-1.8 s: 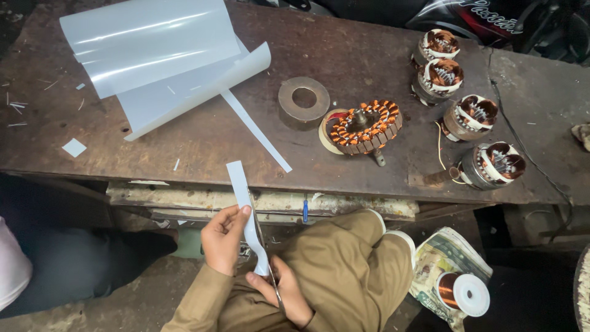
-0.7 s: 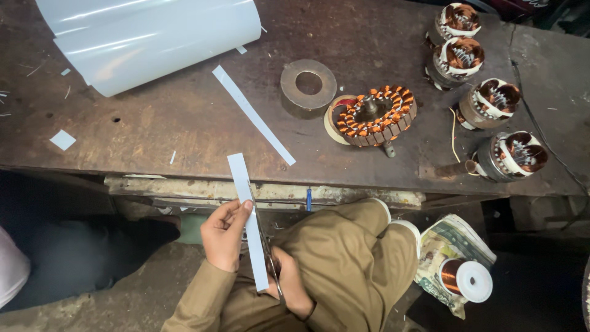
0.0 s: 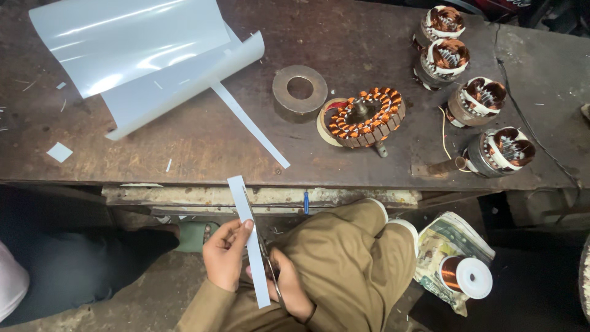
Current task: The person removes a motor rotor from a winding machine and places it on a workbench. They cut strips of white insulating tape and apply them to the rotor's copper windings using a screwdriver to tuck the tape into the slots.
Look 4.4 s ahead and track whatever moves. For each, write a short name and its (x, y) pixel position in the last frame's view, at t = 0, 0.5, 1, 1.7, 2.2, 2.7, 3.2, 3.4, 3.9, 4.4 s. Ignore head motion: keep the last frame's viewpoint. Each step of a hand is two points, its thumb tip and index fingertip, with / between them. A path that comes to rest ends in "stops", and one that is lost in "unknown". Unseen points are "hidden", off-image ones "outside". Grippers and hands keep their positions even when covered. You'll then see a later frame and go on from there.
large metal scissors: (263, 247) (263, 247) (264, 245) (311, 228) (309, 212) (275, 248) (247, 204) (241, 200) (243, 197) (250, 185)
long white insulation strip: (251, 242) (253, 243) (257, 257) (216, 214) (199, 183) (250, 108) (272, 129) (274, 128) (275, 125) (273, 121)
blue-handled screwdriver: (306, 197) (306, 197) (306, 197) (306, 197) (306, 197) (306, 197) (306, 197) (306, 197) (306, 197) (307, 217)
left hand: (247, 227)/(248, 222) (249, 227)/(249, 221) (253, 239)/(254, 235) (215, 208)/(204, 196) (250, 211)/(262, 208) (232, 170)/(227, 155) (216, 159)/(214, 148) (218, 160)/(216, 148) (219, 159)/(216, 148) (212, 160)/(211, 146)
right hand: (249, 271)/(259, 268) (255, 272)/(263, 270) (254, 265)/(262, 265) (288, 257)/(287, 248) (281, 228)/(290, 225) (272, 281)/(282, 273) (244, 228)/(254, 231) (244, 224)/(248, 227) (243, 222)/(251, 226) (248, 214)/(287, 217)

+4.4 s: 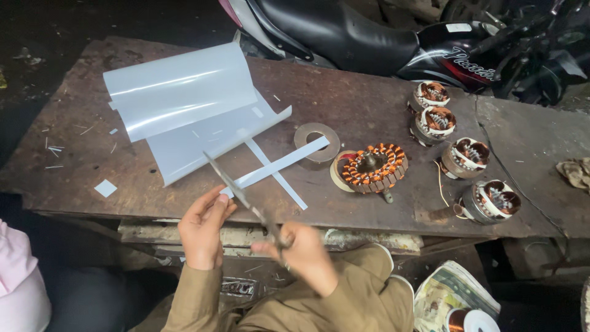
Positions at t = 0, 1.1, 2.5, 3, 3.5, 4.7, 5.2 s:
large metal scissors: (260, 216) (270, 172) stops
small white insulation piece: (226, 193) (305, 213) (329, 213) (330, 212) (332, 208) (290, 200) (306, 199)
left hand: (224, 199)/(222, 187) (297, 216)/(300, 207) (320, 217)/(322, 211) (318, 213)/(323, 208) (325, 217)/(327, 202) (287, 206)/(288, 195) (302, 206)/(303, 191)
right hand: (254, 247)/(288, 250) (314, 216)/(311, 210) (337, 218)/(338, 210) (337, 218)/(340, 207) (336, 220)/(342, 206) (295, 255)/(314, 243) (298, 251)/(306, 246)

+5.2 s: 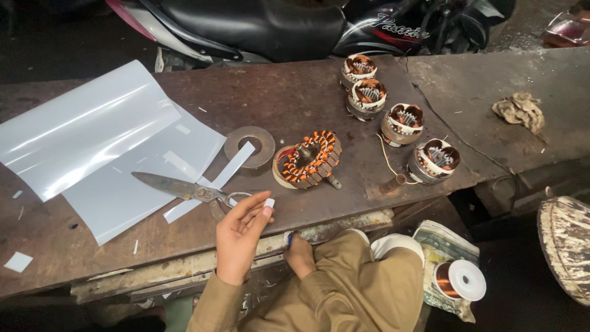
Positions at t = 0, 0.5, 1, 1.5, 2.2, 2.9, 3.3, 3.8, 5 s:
blue-handled screwdriver: (290, 238) (328, 264) (330, 220) (330, 209) (303, 201) (307, 208) (302, 201) (304, 211) (308, 222)
copper-wound rotor with shaft: (312, 160) (312, 160) (281, 186) (292, 182) (277, 185) (263, 182) (265, 180) (269, 178) (270, 178)
left hand: (266, 212)/(264, 195) (265, 192)/(266, 185) (254, 179)/(254, 174) (257, 176)/(258, 172) (250, 171)/(252, 167) (254, 161)/(257, 159) stops
right hand: (286, 248)/(293, 241) (336, 260)/(337, 256) (353, 221)/(361, 213) (337, 219)/(348, 206) (303, 198)/(302, 205) (360, 212)/(356, 199) (338, 210)/(342, 195) (328, 220)/(334, 211) (318, 234)/(313, 229)

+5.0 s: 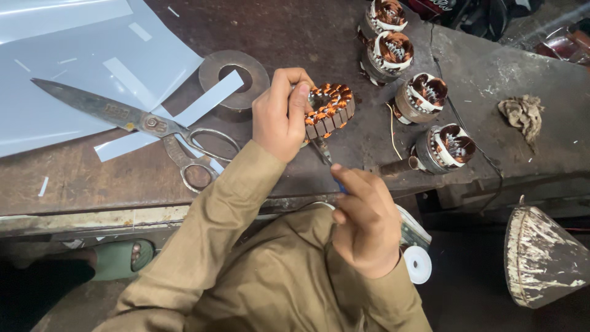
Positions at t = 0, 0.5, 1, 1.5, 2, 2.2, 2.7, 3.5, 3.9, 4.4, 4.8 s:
small white insulation piece: hidden hidden hidden (339, 167) (345, 142) (345, 140) (349, 132) (332, 132) (327, 135) (321, 133) (322, 126)
blue-handled screwdriver: (339, 182) (355, 175) (408, 180) (357, 132) stops
copper-wound rotor with shaft: (322, 113) (321, 113) (317, 114) (326, 113) (335, 113) (328, 116) (329, 116) (327, 105) (318, 108) (310, 107) (310, 103)
left hand: (303, 81)/(305, 81) (300, 83)/(303, 83) (305, 88)/(303, 87) (331, 165)/(330, 154) (324, 139)/(332, 102) (325, 136)/(331, 99) (316, 136)/(333, 104) (319, 136)/(328, 100) (314, 138)/(323, 105) (310, 139)/(319, 104) (313, 135)/(320, 100)
right hand: (342, 200)/(345, 193) (356, 188)/(378, 190) (422, 193)/(433, 199) (353, 174)/(359, 159) (355, 150)/(359, 142) (356, 151)/(360, 144) (356, 143)/(361, 135) (339, 150)/(339, 135) (343, 159)/(337, 138) (335, 159)/(325, 134) (333, 148)/(324, 129)

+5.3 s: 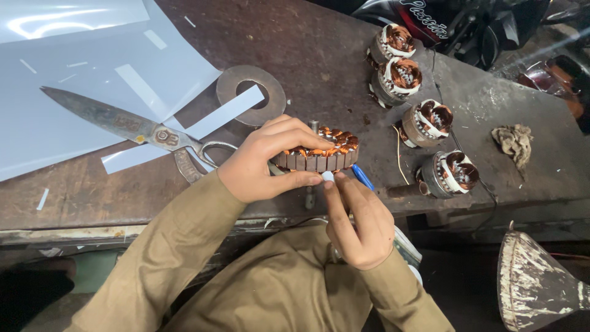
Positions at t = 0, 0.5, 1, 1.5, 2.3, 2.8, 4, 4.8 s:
small white insulation piece: (327, 176) (278, 174) (232, 181) hidden (297, 159) (328, 184) (403, 228) (484, 244)
copper-wound rotor with shaft: (315, 151) (315, 149) (313, 150) (314, 150) (318, 149) (322, 149) (327, 156) (334, 155)
left hand: (317, 183)/(326, 148) (320, 178)/(327, 147) (321, 178)/(326, 145) (320, 178)/(327, 143) (319, 176)/(331, 143) (317, 175)/(331, 140) (320, 181)/(336, 149) (320, 178)/(339, 149)
right hand: (344, 201)/(329, 181) (345, 199)/(330, 175) (337, 194)/(328, 174) (335, 195)/(326, 175) (332, 192)/(328, 172) (333, 190)/(326, 172) (330, 187)/(330, 181) (345, 208)/(341, 184)

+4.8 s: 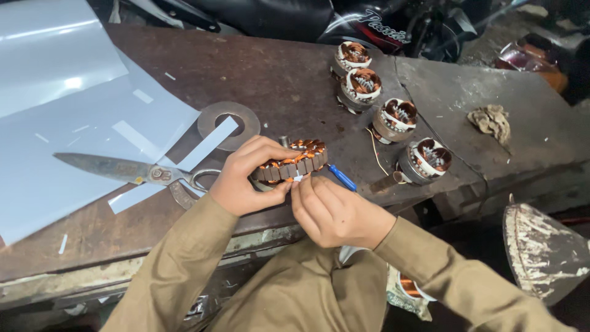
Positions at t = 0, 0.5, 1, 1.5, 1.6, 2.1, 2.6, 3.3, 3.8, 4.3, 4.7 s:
small white insulation piece: (298, 177) (299, 182) (296, 192) (317, 206) (321, 197) (311, 197) stops
blue-handled screwdriver: (334, 170) (334, 170) (334, 170) (334, 170) (334, 170) (328, 181) (359, 202) (330, 211) (335, 222) (362, 213) (348, 196)
copper-wound rotor with shaft: (289, 161) (291, 163) (295, 169) (298, 167) (297, 167) (297, 168) (287, 172) (296, 171) stops
left hand: (286, 185)/(293, 155) (282, 189)/(291, 158) (284, 188)/(293, 163) (290, 184)/(295, 155) (288, 184)/(294, 157) (287, 188)/(301, 157) (277, 195)/(295, 161) (296, 198)/(298, 167) (298, 193)/(299, 165) (298, 194)/(301, 163) (299, 194)/(304, 163)
right hand: (314, 206)/(301, 185) (307, 188)/(296, 186) (307, 190)/(297, 193) (324, 205)/(321, 206) (325, 195)/(329, 194) (323, 186)/(332, 180) (353, 199)/(359, 200) (336, 216)/(362, 205) (337, 221)/(366, 237) (373, 216)/(402, 215) (361, 202)/(382, 199)

